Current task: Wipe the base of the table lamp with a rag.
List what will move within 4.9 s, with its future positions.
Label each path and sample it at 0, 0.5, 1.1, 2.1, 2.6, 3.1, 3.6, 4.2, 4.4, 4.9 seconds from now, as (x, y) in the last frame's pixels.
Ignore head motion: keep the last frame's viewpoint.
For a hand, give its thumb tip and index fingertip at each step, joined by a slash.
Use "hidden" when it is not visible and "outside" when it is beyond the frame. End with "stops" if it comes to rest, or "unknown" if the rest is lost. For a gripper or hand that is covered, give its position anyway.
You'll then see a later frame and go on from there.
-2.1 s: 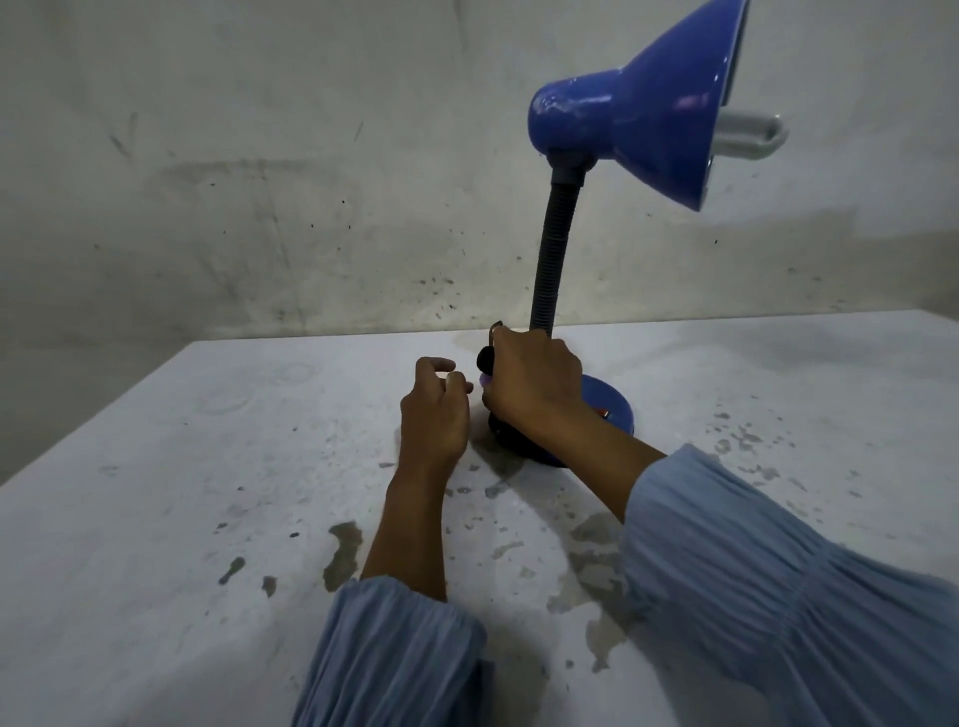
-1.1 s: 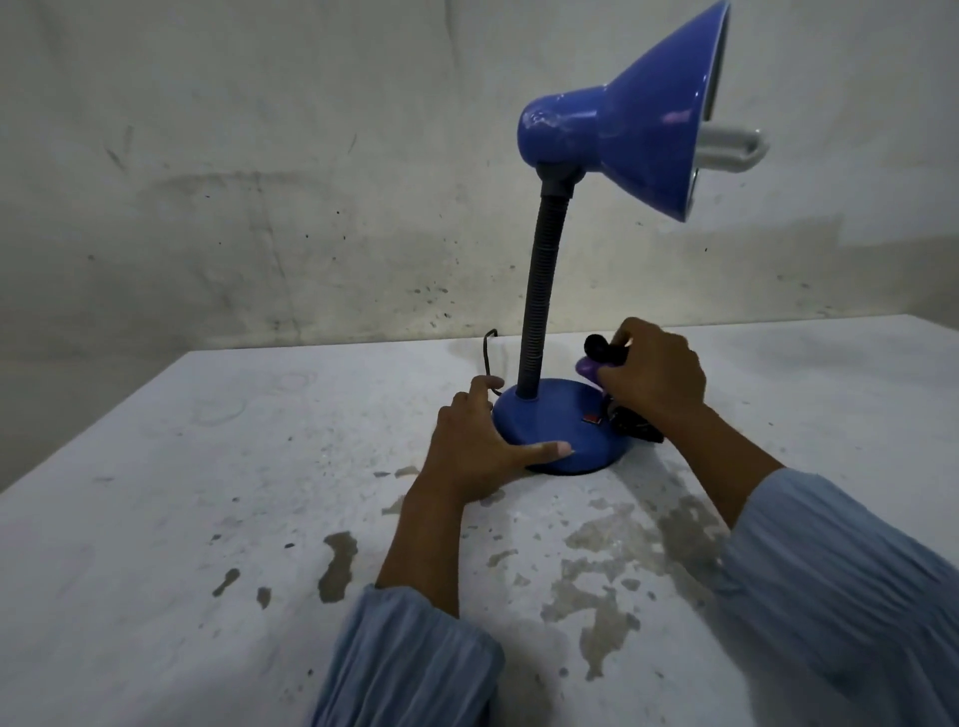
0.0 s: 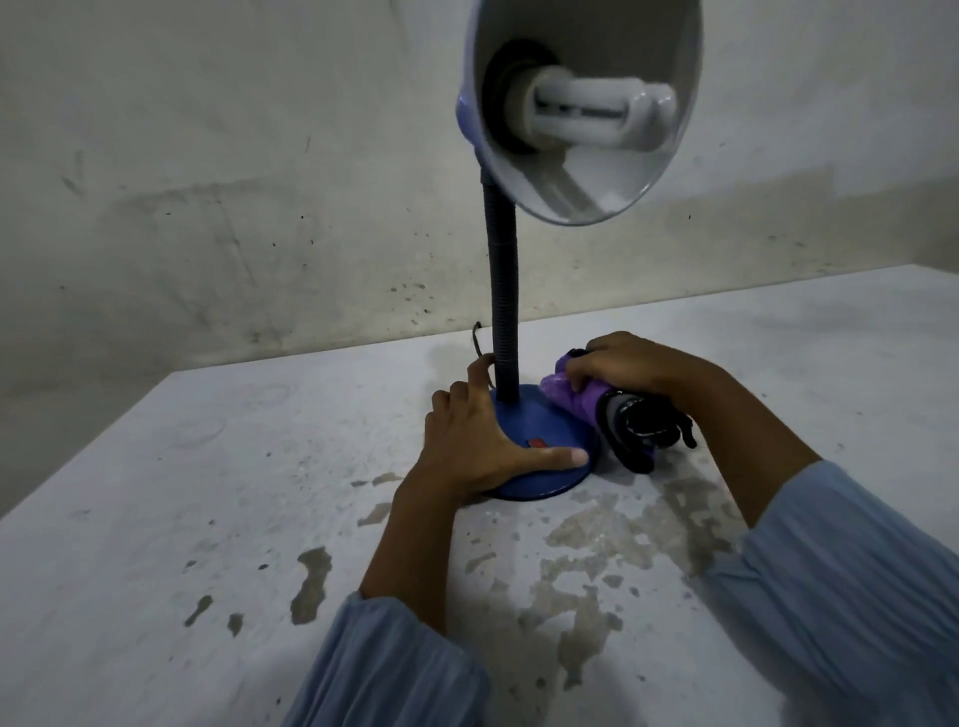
blue table lamp: (501, 232) (519, 241) (519, 240) (519, 243) (519, 243) (519, 243) (519, 243) (519, 243) (519, 243) (536, 229)
purple and black rag: (607, 408) (593, 410) (594, 407) (616, 414) (585, 425) (527, 452) (650, 430) (647, 396) (651, 378) (666, 311)
left hand: (579, 452)/(502, 357) (581, 461)/(506, 355) (578, 463)/(505, 357) (473, 363)/(462, 351) (449, 358)/(454, 359) (422, 352)/(445, 360) (442, 359)/(460, 363) (491, 361)/(489, 355) (530, 339)/(489, 301) (576, 193)/(477, 148)
right hand: (568, 382)/(584, 386) (550, 400)/(541, 375) (556, 392)/(553, 366) (573, 418)/(551, 398) (540, 418)/(519, 392) (486, 445)/(460, 420) (629, 446)/(598, 429) (608, 389)/(590, 361) (612, 362)/(595, 333) (637, 270)/(644, 227)

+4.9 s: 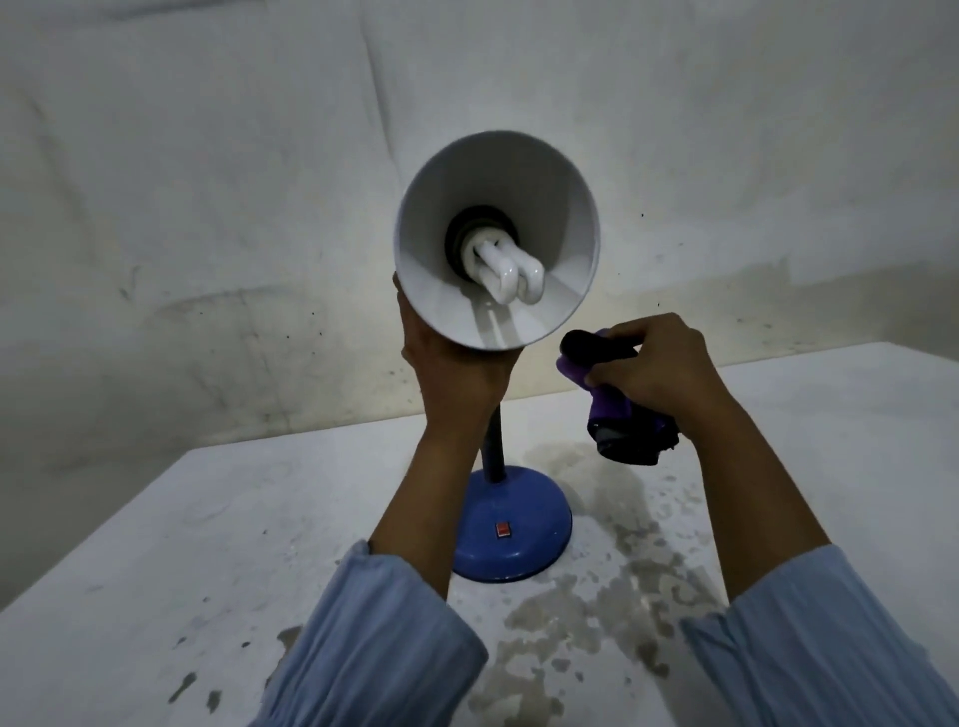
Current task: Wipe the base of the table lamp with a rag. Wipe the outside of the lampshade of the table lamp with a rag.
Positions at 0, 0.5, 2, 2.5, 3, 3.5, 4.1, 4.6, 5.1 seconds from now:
blue table lamp: (494, 337) (500, 355) (434, 314) (393, 244) (400, 244) (399, 264) (436, 284) (432, 298) (436, 307)
purple and black rag: (611, 405) (602, 405) (472, 336) (385, 355) (405, 356) (448, 351) (431, 364) (416, 387) (391, 397)
left hand: (519, 314)/(441, 278) (506, 316)/(463, 274) (334, 306)/(326, 299) (286, 295)/(323, 297) (291, 299)/(335, 299) (298, 299)/(332, 298) (335, 309)/(335, 296) stops
right hand: (583, 371)/(589, 333) (563, 369)/(583, 345) (452, 294)/(472, 264) (354, 319)/(368, 268) (373, 316)/(397, 280) (435, 299)/(454, 289) (427, 317)/(438, 305) (402, 344)/(409, 319) (380, 358)/(389, 338)

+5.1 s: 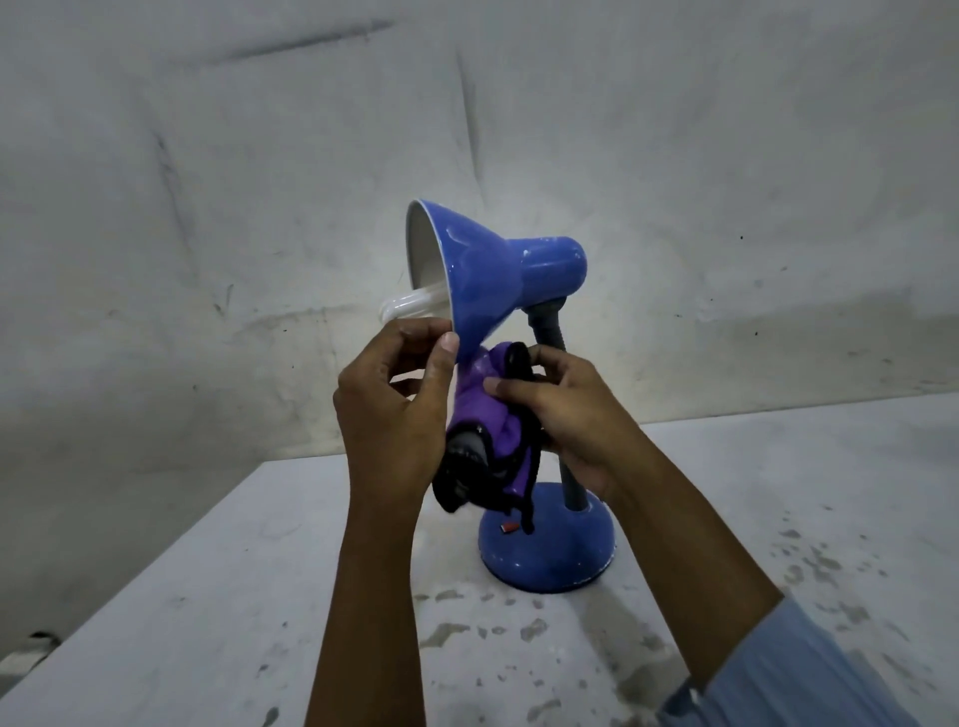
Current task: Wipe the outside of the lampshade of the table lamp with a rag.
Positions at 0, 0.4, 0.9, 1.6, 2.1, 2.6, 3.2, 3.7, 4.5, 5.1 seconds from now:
blue table lamp: (548, 330) (516, 298) (540, 328) (436, 230) (436, 247) (542, 344) (546, 349) (560, 452) (544, 352) (548, 350)
purple and black rag: (491, 424) (564, 376) (574, 373) (489, 329) (494, 300) (610, 275) (619, 287) (482, 265) (597, 286) (607, 298)
right hand: (483, 382)/(490, 360) (573, 322)/(591, 311) (569, 318)/(584, 302) (484, 288)/(503, 245) (476, 295)/(499, 229) (580, 317)/(597, 227) (602, 313)/(621, 232) (503, 319)/(450, 218) (593, 320)/(591, 227) (600, 332)/(615, 242)

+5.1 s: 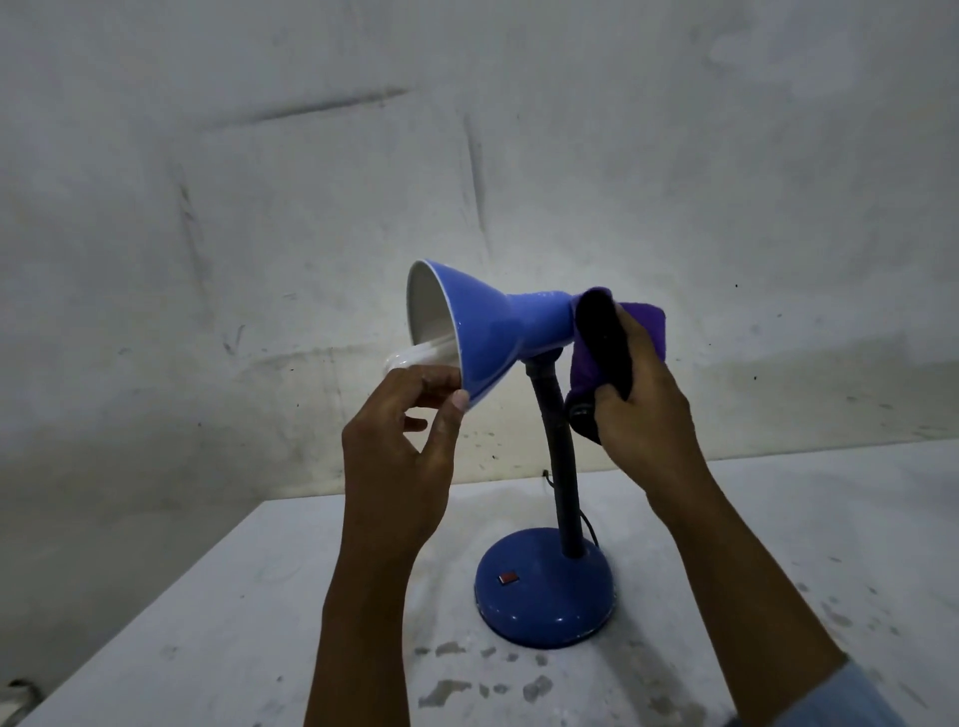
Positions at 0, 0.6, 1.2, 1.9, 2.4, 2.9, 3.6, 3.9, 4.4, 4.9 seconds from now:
blue table lamp: (550, 402) (575, 537) (552, 404) (459, 289) (513, 335) (519, 332) (553, 364) (525, 307) (541, 393) (521, 405)
purple and black rag: (607, 349) (496, 339) (611, 363) (502, 363) (563, 379) (497, 425) (547, 447) (621, 465) (591, 459) (593, 441)
left hand: (463, 388)/(459, 368) (460, 387)/(461, 363) (465, 385)/(457, 366) (454, 382)/(464, 360) (456, 387)/(454, 364) (459, 383)/(461, 363) (525, 370)/(518, 340) (595, 360)/(581, 328) (463, 374)/(471, 361) (480, 364)/(433, 330)
right hand: (600, 382)/(613, 296) (489, 404)/(477, 297) (584, 387)/(619, 311) (484, 409)/(490, 320) (537, 392)/(583, 329) (473, 430)/(502, 372) (502, 417)/(499, 401) (569, 409)/(534, 396) (576, 400)/(576, 403) (573, 372)/(561, 364)

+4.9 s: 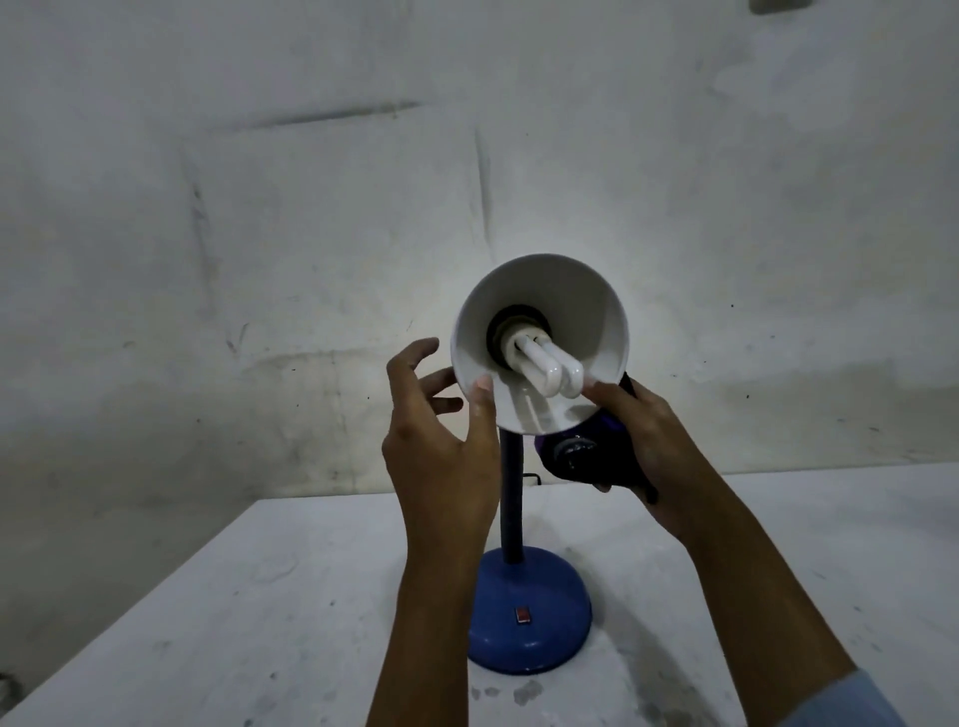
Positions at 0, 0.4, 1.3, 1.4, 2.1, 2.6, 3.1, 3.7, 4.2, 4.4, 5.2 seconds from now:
blue table lamp: (524, 412) (510, 441) (509, 448) (509, 449) (509, 454) (549, 363) (511, 497) (515, 456) stops
purple and black rag: (592, 450) (674, 388) (580, 284) (581, 285) (619, 334) (507, 452) (485, 373) (554, 272) (650, 318) (565, 341) (533, 298)
left hand: (486, 371)/(442, 336) (473, 370)/(436, 325) (483, 287)/(479, 265) (488, 287)/(484, 270) (477, 291)/(491, 271) (482, 289)/(495, 267) (466, 192)/(499, 239) (465, 176)/(470, 196) (500, 280)/(505, 272) (503, 282)/(511, 273) (501, 292)/(517, 275)
right hand: (575, 382)/(562, 374) (637, 400)/(663, 343) (607, 332)/(573, 265) (626, 305)/(581, 254) (653, 387)/(603, 352) (460, 463)/(478, 418) (464, 351)/(456, 342) (559, 242)/(522, 240) (627, 309)/(625, 317) (542, 308)/(540, 322) (514, 382)/(522, 348)

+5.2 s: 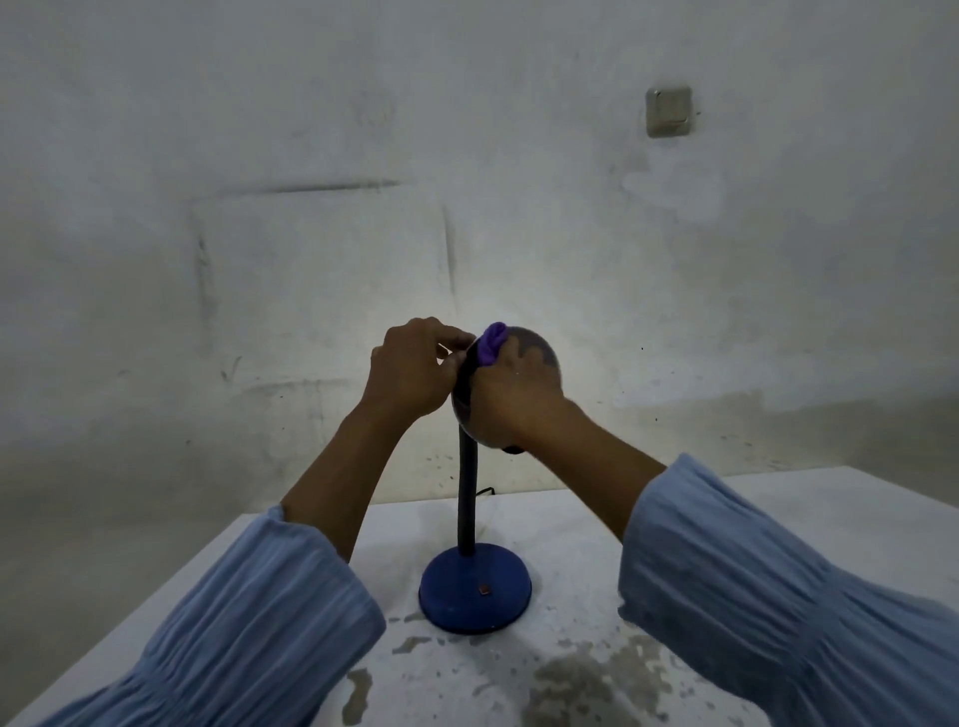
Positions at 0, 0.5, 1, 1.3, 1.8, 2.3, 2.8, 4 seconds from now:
blue table lamp: (468, 459) (469, 470) (466, 461) (467, 460) (466, 462) (464, 452) (465, 461) (464, 512)
purple and black rag: (485, 354) (494, 418) (542, 423) (542, 355) (551, 382) (509, 454) (575, 365) (456, 423)
left hand: (464, 350)/(475, 339) (467, 346)/(473, 333) (448, 349)/(459, 334) (448, 348)/(458, 337) (449, 350)/(459, 337) (446, 351)/(458, 337) (445, 351)/(457, 341) (448, 366)/(442, 347)
right hand: (472, 410)/(478, 386) (518, 463)/(503, 412) (579, 431)/(568, 417) (582, 361)/(575, 353) (580, 405)/(548, 391) (511, 477)/(481, 453) (571, 351)/(560, 352) (456, 420)/(458, 412)

